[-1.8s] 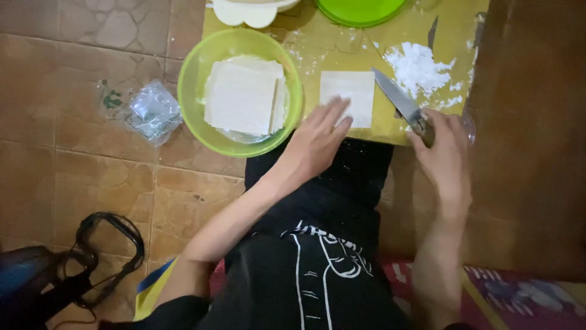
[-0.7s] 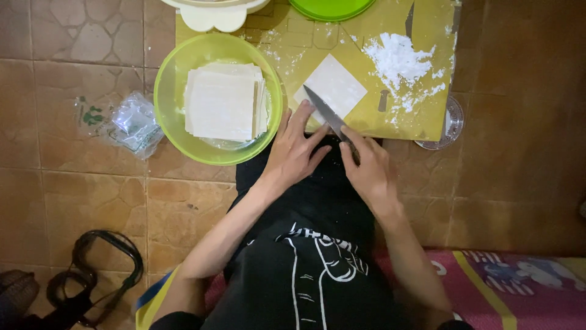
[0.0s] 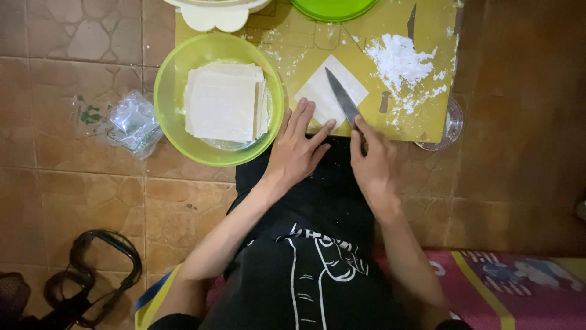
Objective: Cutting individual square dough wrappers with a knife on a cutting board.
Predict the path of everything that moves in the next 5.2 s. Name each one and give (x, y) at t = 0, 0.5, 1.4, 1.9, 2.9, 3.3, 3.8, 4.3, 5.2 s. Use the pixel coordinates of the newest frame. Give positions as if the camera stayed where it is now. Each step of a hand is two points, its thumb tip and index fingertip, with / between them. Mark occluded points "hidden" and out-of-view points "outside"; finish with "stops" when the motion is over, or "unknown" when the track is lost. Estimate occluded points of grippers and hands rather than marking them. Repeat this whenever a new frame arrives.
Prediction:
kitchen knife: (347, 105) (353, 101) (360, 100) (339, 107) (354, 101) (356, 100) (374, 96) (372, 92) (349, 105)
square dough wrapper: (331, 91) (332, 92) (331, 93) (336, 99) (337, 98) (337, 98) (338, 100) (336, 92) (344, 95)
left hand: (332, 143)/(335, 122) (330, 144)/(335, 122) (331, 143)/(335, 121) (339, 147)/(336, 120) (338, 139)/(327, 112) (337, 138)/(327, 113) (337, 139)/(327, 113) (351, 141)/(335, 109) (340, 145)/(336, 116)
right hand: (354, 132)/(358, 117) (362, 129)/(364, 114) (366, 130)/(371, 115) (349, 136)/(348, 122) (361, 130)/(365, 115) (365, 131)/(369, 115) (377, 124)/(381, 109) (372, 127)/(376, 106) (358, 138)/(358, 119)

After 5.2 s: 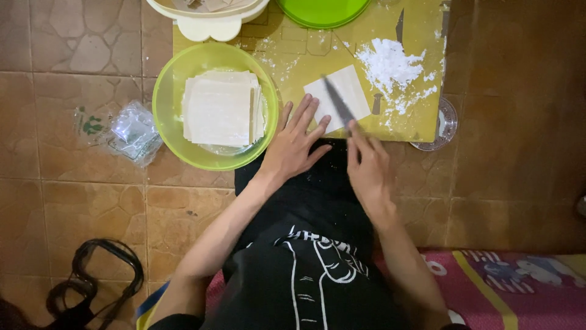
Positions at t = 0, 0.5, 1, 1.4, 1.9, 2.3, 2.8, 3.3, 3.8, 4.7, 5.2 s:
kitchen knife: (342, 108) (343, 108) (357, 99) (341, 105) (347, 102) (352, 101) (371, 96) (332, 114) (354, 100) (350, 108) (355, 106)
right hand: (352, 140)/(351, 121) (352, 137)/(353, 119) (364, 131)/(366, 111) (349, 137)/(347, 118) (354, 133)/(354, 114) (360, 135)/(361, 116) (378, 131)/(378, 110) (343, 144)/(341, 125) (361, 135)/(363, 115) (359, 139)/(356, 119) (361, 141)/(364, 121)

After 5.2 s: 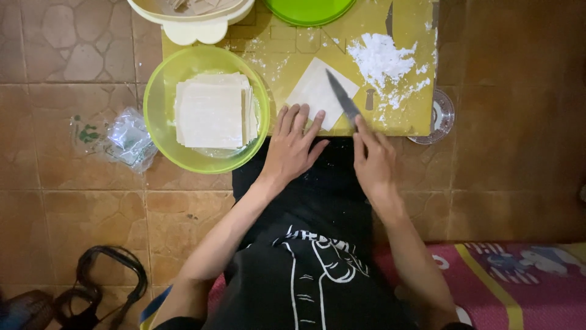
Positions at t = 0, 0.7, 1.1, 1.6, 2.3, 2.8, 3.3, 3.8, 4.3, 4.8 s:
kitchen knife: (347, 104) (364, 95) (324, 113) (339, 102) (338, 102) (347, 94) (381, 86) (412, 83) (345, 106) (321, 110)
left hand: (329, 139)/(323, 113) (328, 140)/(325, 111) (321, 141)/(322, 122) (321, 138)/(323, 122) (320, 142)/(323, 121) (321, 141)/(323, 122) (321, 137)/(327, 115) (316, 84)/(322, 84) (325, 147)/(322, 119) (321, 145)/(320, 121)
right hand: (355, 138)/(357, 118) (370, 126)/(371, 107) (336, 146)/(335, 126) (348, 136)/(347, 117) (349, 135)/(347, 117) (356, 128)/(357, 107) (392, 121)/(390, 103) (417, 120)/(412, 99) (358, 137)/(353, 118) (334, 139)/(332, 121)

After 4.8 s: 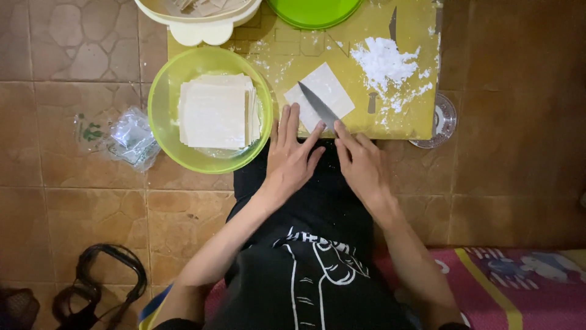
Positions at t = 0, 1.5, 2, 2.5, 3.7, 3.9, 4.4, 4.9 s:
kitchen knife: (324, 112) (326, 111) (330, 111) (349, 100) (370, 89) (374, 90) (361, 112) (373, 106)
square dough wrapper: (320, 97) (336, 97) (336, 97) (336, 97) (337, 98) (331, 92) (327, 90) (325, 96)
left hand: (324, 146)/(323, 123) (323, 142)/(325, 123) (325, 143)/(326, 122) (325, 144)/(327, 123) (327, 144)/(326, 120) (330, 118)/(314, 102) (336, 132)/(319, 116) (333, 123)/(322, 115)
right hand: (336, 141)/(335, 123) (339, 139)/(338, 121) (340, 143)/(340, 123) (353, 135)/(353, 117) (376, 121)/(378, 104) (382, 127)/(383, 106) (380, 143)/(375, 124) (387, 140)/(384, 120)

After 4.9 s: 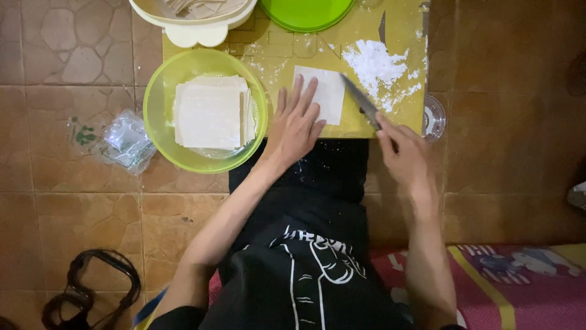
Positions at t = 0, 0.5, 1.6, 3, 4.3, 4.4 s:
kitchen knife: (364, 104) (323, 112) (342, 99) (325, 106) (331, 105) (326, 111)
left hand: (326, 121)/(316, 114) (326, 142)/(321, 119) stops
right hand: (379, 136)/(376, 117) (341, 139)/(334, 125) (353, 129)/(349, 113) (339, 133)/(334, 118) (343, 135)/(340, 123) (340, 142)/(338, 130)

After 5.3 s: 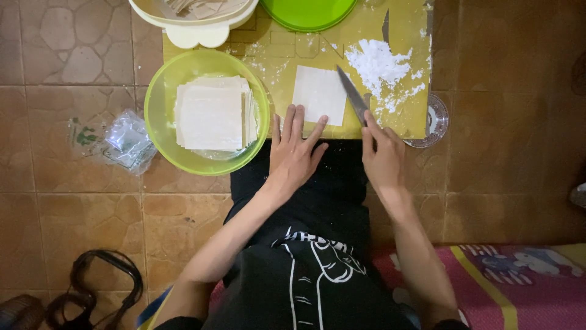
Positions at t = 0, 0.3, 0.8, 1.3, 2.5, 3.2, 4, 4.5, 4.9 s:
kitchen knife: (356, 100) (347, 101) (326, 113) (335, 108) (331, 110) (364, 91) (326, 115) (346, 104) (346, 103)
right hand: (364, 132)/(365, 114) (352, 136)/(353, 128) (338, 141)/(336, 123) (342, 139)/(340, 122) (345, 138)/(341, 123) (373, 123)/(373, 106) (343, 142)/(338, 125) (358, 135)/(355, 117) (358, 133)/(357, 115)

